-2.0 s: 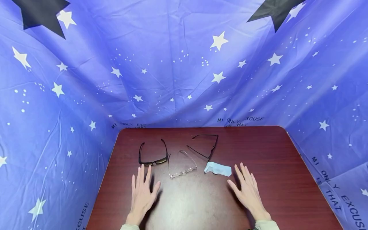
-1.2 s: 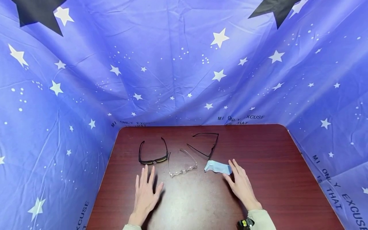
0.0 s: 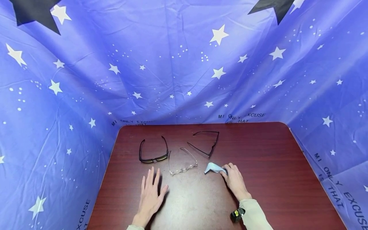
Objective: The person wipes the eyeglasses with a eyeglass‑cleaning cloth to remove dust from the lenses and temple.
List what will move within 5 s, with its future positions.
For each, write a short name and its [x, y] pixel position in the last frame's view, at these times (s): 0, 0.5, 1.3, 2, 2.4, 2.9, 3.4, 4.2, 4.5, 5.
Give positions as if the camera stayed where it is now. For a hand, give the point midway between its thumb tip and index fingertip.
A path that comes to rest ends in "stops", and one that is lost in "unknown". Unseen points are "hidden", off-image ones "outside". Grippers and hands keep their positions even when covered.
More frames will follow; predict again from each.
black sunglasses with yellow lenses: [154, 160] [154, 160] [154, 160] [154, 160] [155, 160] [156, 162] [158, 162] [156, 160] [161, 159] [174, 157]
light blue cleaning cloth: [215, 168] [216, 170] [218, 175] [220, 179] [220, 179] [219, 181] [219, 180] [222, 183] [221, 178] [214, 170]
left hand: [167, 179] [166, 178] [153, 166] [149, 162] [147, 162] [148, 167] [150, 170] [150, 172] [156, 172] [170, 174]
right hand: [226, 172] [230, 172] [231, 174] [231, 176] [232, 177] [231, 178] [230, 177] [229, 176] [225, 173] [217, 171]

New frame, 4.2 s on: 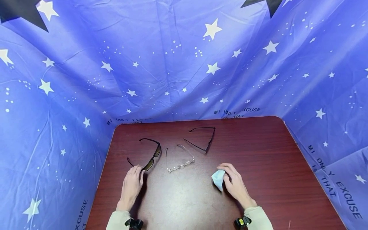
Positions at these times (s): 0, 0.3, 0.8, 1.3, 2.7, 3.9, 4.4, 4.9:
black sunglasses with yellow lenses: [153, 158] [158, 156] [171, 154] [187, 158] [191, 158] [192, 159] stops
light blue cleaning cloth: [219, 178] [218, 173] [211, 166] [199, 167] [190, 171] [191, 169] [190, 172] [194, 164]
left hand: [147, 170] [153, 170] [167, 171] [184, 176] [191, 178] [192, 179] stops
right hand: [226, 171] [221, 169] [214, 167] [203, 169] [194, 175] [196, 172] [195, 176] [199, 168]

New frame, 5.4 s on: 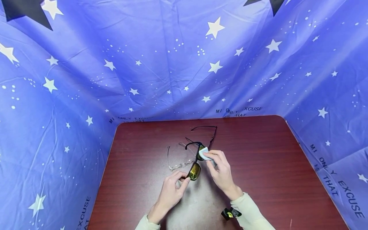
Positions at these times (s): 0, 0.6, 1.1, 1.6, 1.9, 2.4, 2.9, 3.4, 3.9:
black sunglasses with yellow lenses: [197, 161] [201, 164] [201, 166] [201, 167] stops
light blue cleaning cloth: [205, 154] [211, 152] [209, 153] [208, 158] [208, 155] [208, 158] [212, 151] [204, 162] [211, 153]

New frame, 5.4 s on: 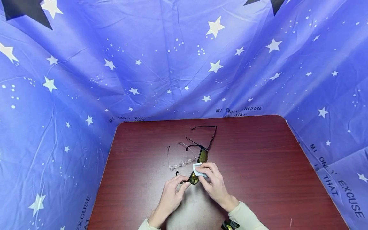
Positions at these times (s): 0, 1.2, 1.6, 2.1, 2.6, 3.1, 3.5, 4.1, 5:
light blue cleaning cloth: [198, 169] [197, 165] [190, 172] [193, 169] [191, 172] [191, 173] [192, 170] [191, 173] [193, 170]
right hand: [202, 173] [200, 166] [193, 172] [198, 170] [196, 173] [195, 175] [199, 172] [197, 173] [200, 171]

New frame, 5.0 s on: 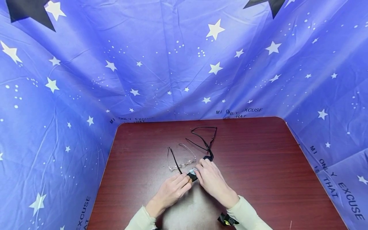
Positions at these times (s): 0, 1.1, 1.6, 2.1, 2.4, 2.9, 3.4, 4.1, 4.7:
light blue cleaning cloth: [193, 171] [193, 175] [195, 171] [206, 160] [203, 166] [205, 163] [202, 167] [202, 168] [205, 164]
right hand: [200, 172] [196, 177] [201, 170] [212, 159] [208, 166] [211, 162] [206, 167] [207, 168] [210, 163]

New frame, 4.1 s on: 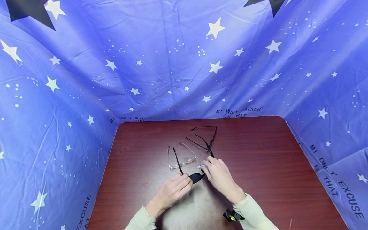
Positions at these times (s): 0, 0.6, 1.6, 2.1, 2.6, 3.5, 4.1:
black sunglasses with yellow lenses: [202, 171] [202, 172] [202, 172] [202, 174] [199, 168] [180, 145] [169, 144]
light blue cleaning cloth: [202, 167] [205, 163] [201, 167] [205, 165] [204, 157] [200, 161] [196, 161]
left hand: [195, 185] [196, 185] [196, 186] [196, 187] [192, 180] [180, 164] [180, 162]
right hand: [207, 167] [211, 162] [206, 167] [210, 164] [208, 159] [206, 163] [202, 165]

